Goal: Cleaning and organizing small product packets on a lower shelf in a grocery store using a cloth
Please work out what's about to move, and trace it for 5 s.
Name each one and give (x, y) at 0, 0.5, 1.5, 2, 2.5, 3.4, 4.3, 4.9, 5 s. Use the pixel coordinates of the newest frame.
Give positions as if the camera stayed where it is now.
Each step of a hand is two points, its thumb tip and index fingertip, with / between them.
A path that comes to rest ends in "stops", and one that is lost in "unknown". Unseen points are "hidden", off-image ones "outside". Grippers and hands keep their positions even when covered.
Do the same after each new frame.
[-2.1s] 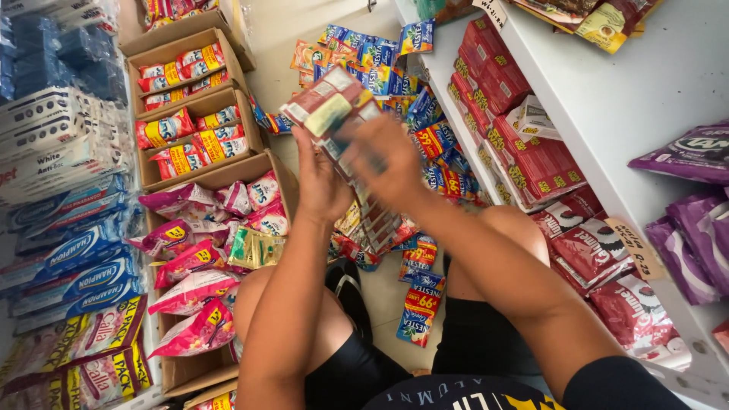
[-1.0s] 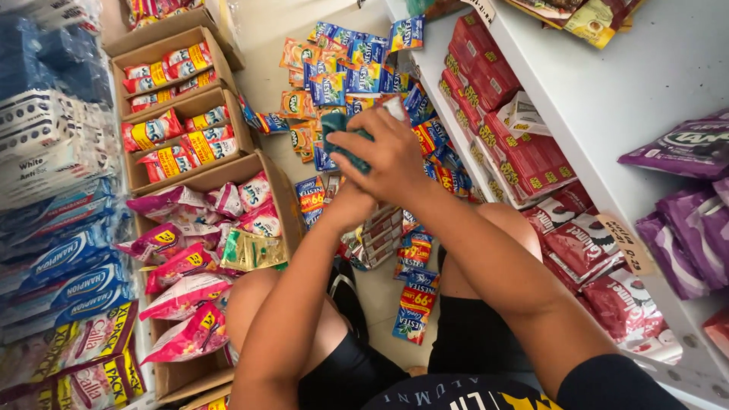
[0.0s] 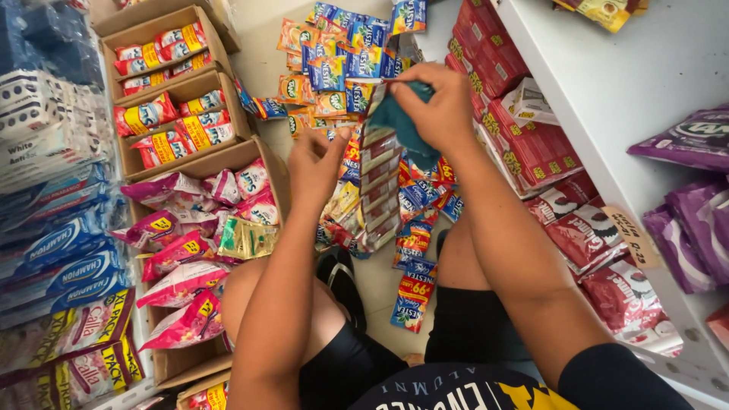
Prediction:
strip of yellow and maroon seasoning sachets: (369, 173) (309, 145) (333, 125) (343, 146) (344, 171) (348, 174) (315, 159) (309, 146) (322, 138)
teal cleaning cloth: (403, 121) (381, 197) (314, 166) (390, 104) (354, 122) (392, 169) (399, 174) (324, 155) (313, 175)
left hand: (345, 132)/(330, 157) (210, 127)/(285, 81) (249, 123)/(343, 99) (273, 126)/(326, 99) (388, 200)/(351, 202) (388, 221)/(339, 199) (281, 106)/(290, 74) (282, 118)/(305, 79) (319, 86)/(351, 87)
right hand: (397, 86)/(396, 81) (362, 181)/(350, 169) (306, 180)/(313, 167) (397, 77)/(398, 66) (347, 130)/(349, 118) (369, 140)/(372, 136) (380, 161)/(374, 151) (323, 167)/(325, 153) (306, 187)/(311, 172)

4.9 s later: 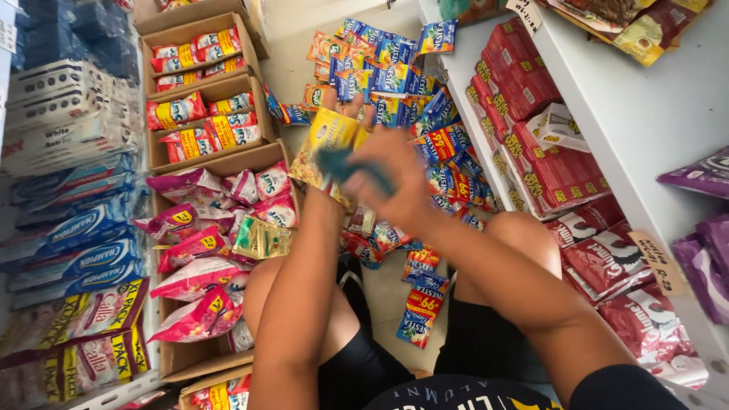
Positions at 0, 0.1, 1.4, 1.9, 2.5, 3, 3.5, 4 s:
strip of yellow and maroon seasoning sachets: (333, 157) (346, 150) (361, 174) (372, 189) (361, 151) (331, 168) (324, 157) (347, 172)
teal cleaning cloth: (351, 169) (338, 186) (377, 136) (420, 179) (444, 163) (399, 183) (361, 126) (343, 153)
left hand: (308, 129)/(333, 92) (346, 100)/(378, 103) (381, 210)/(359, 207) (372, 207)/(358, 183) (316, 127)/(338, 104) (240, 124)/(269, 78) (303, 123)/(330, 94) (360, 113)/(386, 112)
right hand: (350, 180)/(352, 166) (330, 198)/(336, 183) (385, 122)/(387, 117) (395, 156)/(389, 154) (432, 158)/(429, 151) (381, 159)/(376, 142) (360, 136)/(361, 135) (344, 160)/(354, 151)

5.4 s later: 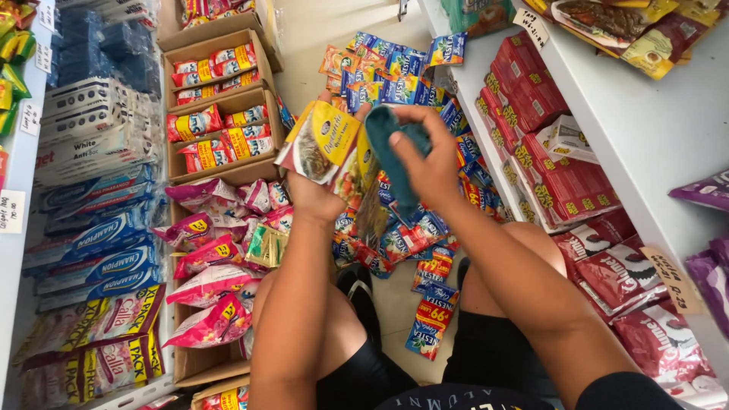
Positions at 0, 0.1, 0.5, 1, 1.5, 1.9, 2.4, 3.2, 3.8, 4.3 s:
strip of yellow and maroon seasoning sachets: (339, 162) (330, 157) (364, 165) (381, 180) (383, 186) (360, 158) (327, 150) (376, 139) (371, 159) (352, 154)
teal cleaning cloth: (393, 157) (374, 159) (362, 171) (415, 149) (417, 158) (422, 189) (415, 200) (364, 169) (443, 175) (432, 193)
left hand: (305, 124)/(328, 94) (313, 122)/(340, 96) (351, 134)/(383, 117) (365, 140)/(392, 137) (377, 143)/(392, 157) (373, 172)/(370, 153) (223, 145)/(270, 99) (323, 143)/(383, 137) (312, 129)/(359, 117) (273, 123)/(343, 100)
right hand: (392, 134)/(392, 113) (365, 162)/(363, 145) (355, 179)/(355, 170) (416, 117)/(415, 123) (409, 118)/(411, 120) (399, 154)/(390, 149) (384, 173)/(386, 169) (362, 166)/(365, 159) (413, 131)/(398, 115) (396, 163)/(391, 158)

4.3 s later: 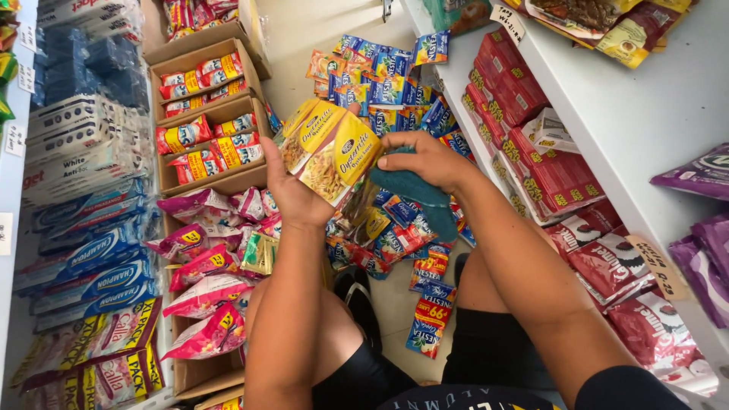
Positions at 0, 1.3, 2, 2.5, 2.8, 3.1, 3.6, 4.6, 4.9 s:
strip of yellow and maroon seasoning sachets: (336, 159) (372, 171) (361, 176) (379, 198) (373, 189) (380, 193) (352, 181) (304, 174) (335, 175)
teal cleaning cloth: (417, 194) (422, 156) (417, 182) (387, 163) (364, 174) (409, 158) (417, 189) (401, 213) (401, 213)
left hand: (255, 133)/(323, 107) (339, 140)/(374, 133) (318, 134)/(340, 133) (305, 143)/(374, 133) (307, 155)/(367, 149) (360, 159)/(351, 157) (300, 141)/(322, 138) (186, 150)/(210, 137) (223, 148)/(266, 138)
right hand: (380, 166)/(375, 161) (411, 111)/(411, 108) (381, 143)/(382, 138) (368, 128)/(368, 122) (346, 160)/(348, 151) (394, 111)/(397, 111) (406, 173)/(400, 152) (371, 179)/(367, 173) (396, 154)/(391, 148)

